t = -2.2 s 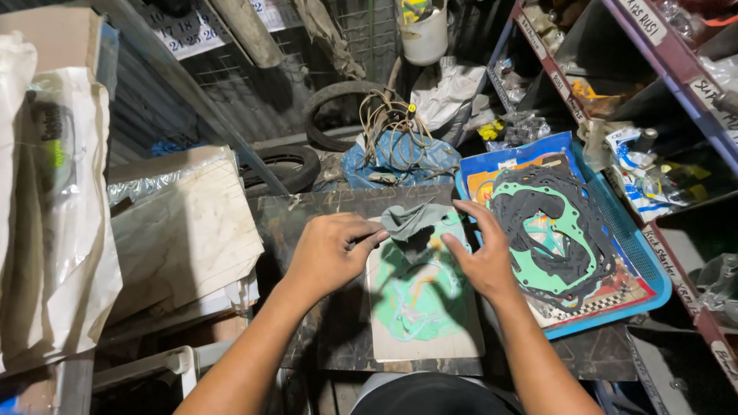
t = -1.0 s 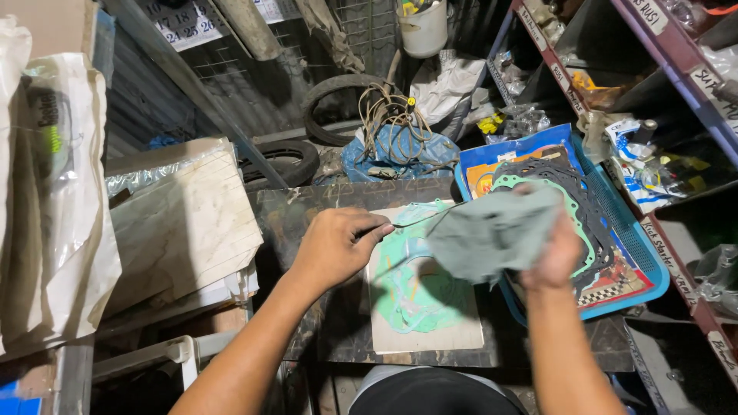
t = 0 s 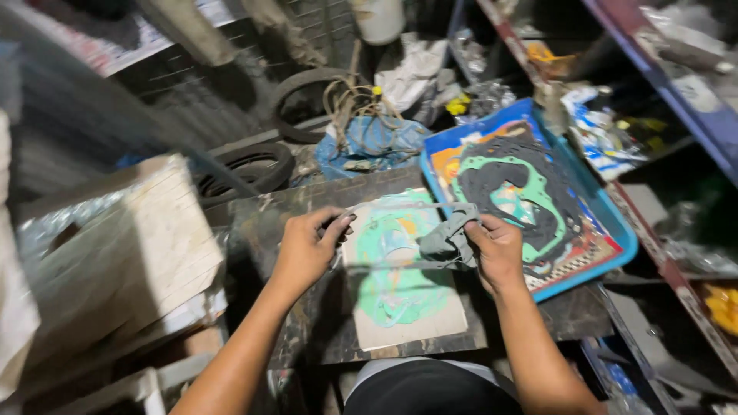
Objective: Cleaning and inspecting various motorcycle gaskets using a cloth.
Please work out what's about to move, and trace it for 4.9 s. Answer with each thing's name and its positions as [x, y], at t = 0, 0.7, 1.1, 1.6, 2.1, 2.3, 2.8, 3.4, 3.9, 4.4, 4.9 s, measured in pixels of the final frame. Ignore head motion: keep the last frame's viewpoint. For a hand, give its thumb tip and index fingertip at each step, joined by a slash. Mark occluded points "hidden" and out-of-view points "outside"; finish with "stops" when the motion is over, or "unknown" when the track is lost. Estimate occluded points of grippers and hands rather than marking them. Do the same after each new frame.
grey-green cloth: [450, 239] [668, 281] [482, 247] [451, 240] [456, 232] [473, 231] [454, 265] [402, 271] [408, 290] [416, 253] [371, 268]
pale grey angular gasket: [409, 234] [513, 159] [454, 172] [470, 162] [470, 173] [479, 178] [516, 213] stops
blue-green curved gasket: hidden hidden hidden hidden hidden hidden hidden [383, 263] [388, 278] [379, 252] [377, 226]
left hand: [345, 222]/[349, 220] [514, 150]/[517, 121] [411, 213]/[415, 210] [400, 237]/[404, 238] [428, 206]/[430, 208] [446, 202]/[446, 202] [422, 221]/[425, 214] [373, 283]/[360, 277] [373, 268]/[361, 265] [359, 237]/[359, 231] [359, 235]/[363, 231]
right hand: [463, 223]/[464, 218] [715, 281]/[704, 259] [497, 219]/[497, 214] [462, 203]/[458, 206] [485, 204]/[474, 203] [504, 217]/[493, 212] [461, 239]/[455, 241] [398, 277]/[402, 262] [409, 272]/[401, 267] [430, 230]/[422, 221] [380, 234]/[380, 217]

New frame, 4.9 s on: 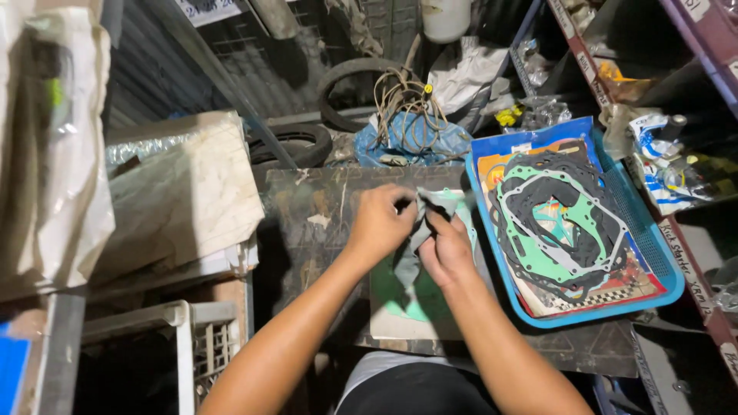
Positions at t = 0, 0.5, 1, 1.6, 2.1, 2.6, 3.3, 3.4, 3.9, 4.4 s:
grey-green cloth: [413, 244] [412, 243] [456, 195] [424, 210] [403, 209] [382, 209] [401, 218] [390, 231] [403, 217] [421, 208]
blue-green curved gasket: [427, 205] [408, 186] [408, 209] [392, 237] [393, 227] [386, 217] [387, 221] [388, 217] [378, 215] [380, 205]
left hand: [414, 205]/[419, 202] [367, 191]/[368, 191] [371, 207]/[371, 199] [368, 221]/[368, 205] [367, 225]/[366, 219] [361, 226]/[365, 214] [363, 210]/[365, 205] [363, 215]/[363, 198] [361, 195]/[360, 193] [349, 184]/[351, 186]
right hand: [428, 213]/[430, 197] [434, 206]/[424, 210] [468, 190]/[447, 177] [405, 233]/[408, 231] [408, 214]/[409, 219] [391, 218]/[407, 179] [402, 228]/[403, 213] [398, 219]/[399, 218] [410, 216]/[413, 206] [421, 209]/[424, 195]

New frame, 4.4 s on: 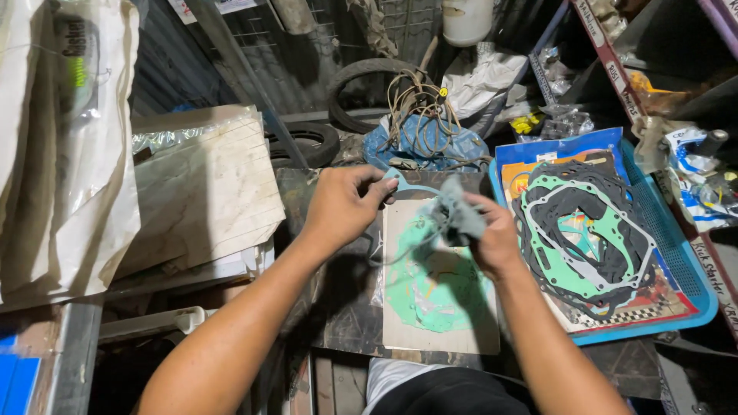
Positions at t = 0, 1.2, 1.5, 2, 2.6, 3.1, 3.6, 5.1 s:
grey-green cloth: [454, 214] [481, 197] [444, 249] [443, 251] [473, 210] [443, 232] [422, 250] [469, 278]
blue-green curved gasket: [413, 210] [414, 198] [417, 206] [424, 225] [424, 195] [414, 230] [419, 214] [434, 250]
left hand: [390, 187]/[391, 189] [381, 181]/[387, 183] [391, 188]/[397, 189] [410, 230]/[412, 222] [374, 186]/[380, 184] [403, 213]/[400, 211] [412, 221]/[412, 211] [453, 232]/[448, 233]
right hand: [456, 215]/[458, 201] [484, 201]/[488, 190] [439, 208]/[442, 195] [431, 232]/[432, 222] [501, 191]/[496, 194] [441, 218]/[447, 211] [426, 231]/[429, 221] [462, 269]/[468, 260]

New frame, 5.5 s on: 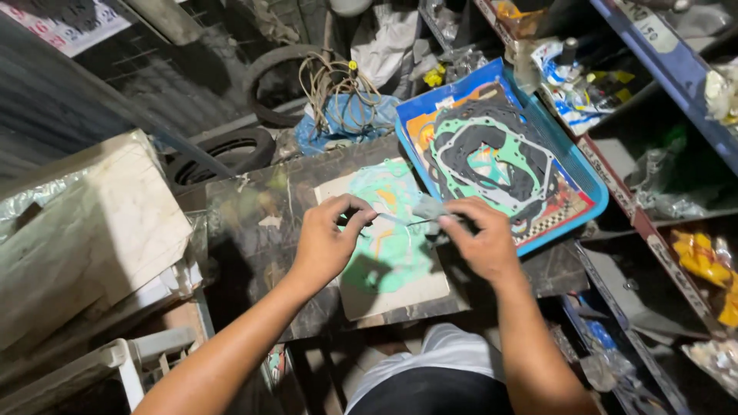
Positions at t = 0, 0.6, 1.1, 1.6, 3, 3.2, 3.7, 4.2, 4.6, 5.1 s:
grey-green cloth: [432, 214] [510, 211] [504, 228] [402, 245] [428, 260] [423, 263] [428, 163] [396, 149] [396, 168] [313, 202]
blue-green curved gasket: [401, 221] [458, 180] [486, 152] stops
thin grey curved gasket: hidden hidden hidden [374, 231] [382, 222] [372, 213] [356, 195] [314, 164] [331, 193] [306, 213]
left hand: [372, 213]/[371, 217] [450, 159]/[450, 153] [403, 185]/[406, 182] [363, 268]/[356, 264] [369, 233]/[365, 235] [359, 224]/[367, 219] [353, 196]/[353, 199] [316, 199]/[318, 179] [312, 207]/[313, 204] [307, 218]/[307, 213]
right hand: [442, 220]/[442, 213] [506, 183]/[498, 161] [481, 187]/[468, 190] [402, 233]/[397, 218] [420, 223]/[419, 224] [420, 225]/[418, 225] [454, 156]/[448, 117] [420, 143]/[437, 113] [428, 153]/[431, 132] [312, 206]/[311, 198]

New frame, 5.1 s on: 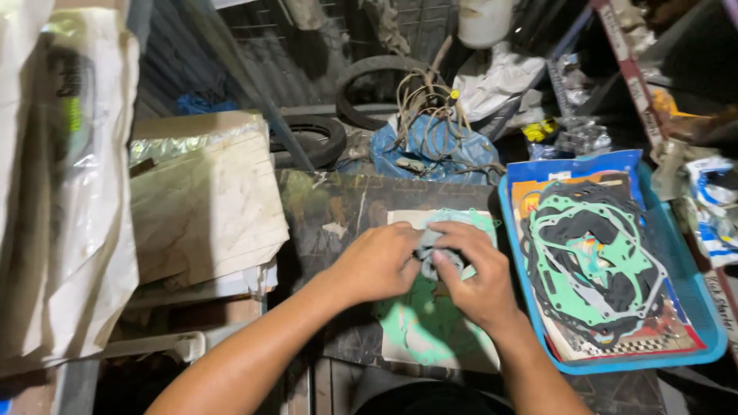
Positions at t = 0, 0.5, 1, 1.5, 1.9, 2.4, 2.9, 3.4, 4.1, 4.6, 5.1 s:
grey-green cloth: [436, 250] [455, 258] [502, 234] [469, 250] [449, 250] [433, 254] [499, 261] [481, 253] [471, 255] [453, 273] [467, 253]
thin grey curved gasket: [420, 256] [425, 259] [444, 246] [436, 272] [413, 292] [414, 262] [440, 260] [425, 261] [431, 238] [423, 239] [430, 242]
left hand: [418, 260]/[417, 254] [416, 250]/[417, 244] [415, 240]/[421, 241] [409, 249]/[401, 248] [416, 251]/[410, 255] [414, 235]/[415, 224] [411, 225]/[404, 219] [413, 213]/[409, 212] [431, 228]/[430, 212] [416, 203]/[415, 206] [434, 216]/[434, 220]
right hand: [433, 253]/[434, 245] [455, 257]/[450, 245] [501, 230]/[506, 223] [466, 247]/[464, 238] [443, 251]/[447, 239] [424, 251]/[430, 242] [494, 267]/[493, 253] [470, 257]/[467, 247] [471, 255]/[466, 255] [451, 266]/[450, 265] [461, 248]/[457, 246]

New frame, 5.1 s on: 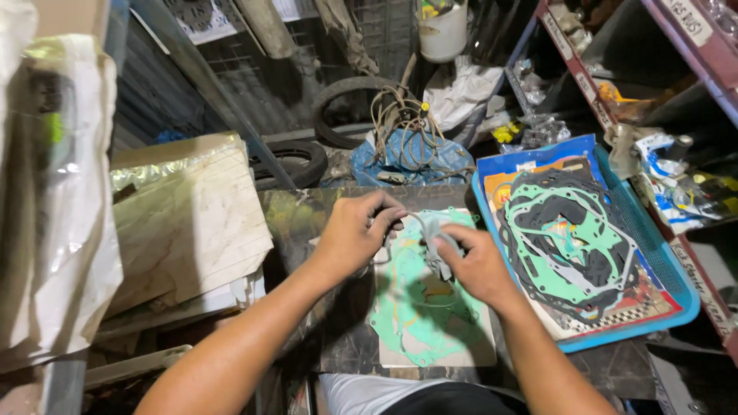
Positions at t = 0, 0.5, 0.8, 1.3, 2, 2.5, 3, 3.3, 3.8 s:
grey-green cloth: [441, 248] [435, 251] [442, 237] [442, 251] [433, 251] [460, 265] [440, 269] [447, 263] [434, 247]
thin grey curved gasket: [404, 240] [396, 251] [399, 251] [393, 232] [397, 267] [412, 259] [412, 264] [406, 245] [410, 244]
left hand: [403, 214]/[403, 217] [390, 209]/[393, 211] [388, 208]/[394, 210] [370, 185]/[368, 196] [400, 251]/[400, 243] [393, 245]/[395, 240] [409, 261]/[407, 255] [397, 221]/[400, 217] [397, 228]/[404, 225]
right hand: [435, 243]/[431, 242] [421, 249]/[427, 247] [453, 232]/[432, 215] [435, 252]/[434, 253] [423, 249]/[426, 235] [453, 260]/[449, 256] [434, 263]/[432, 261] [436, 261]/[439, 256] [428, 245]/[431, 238]

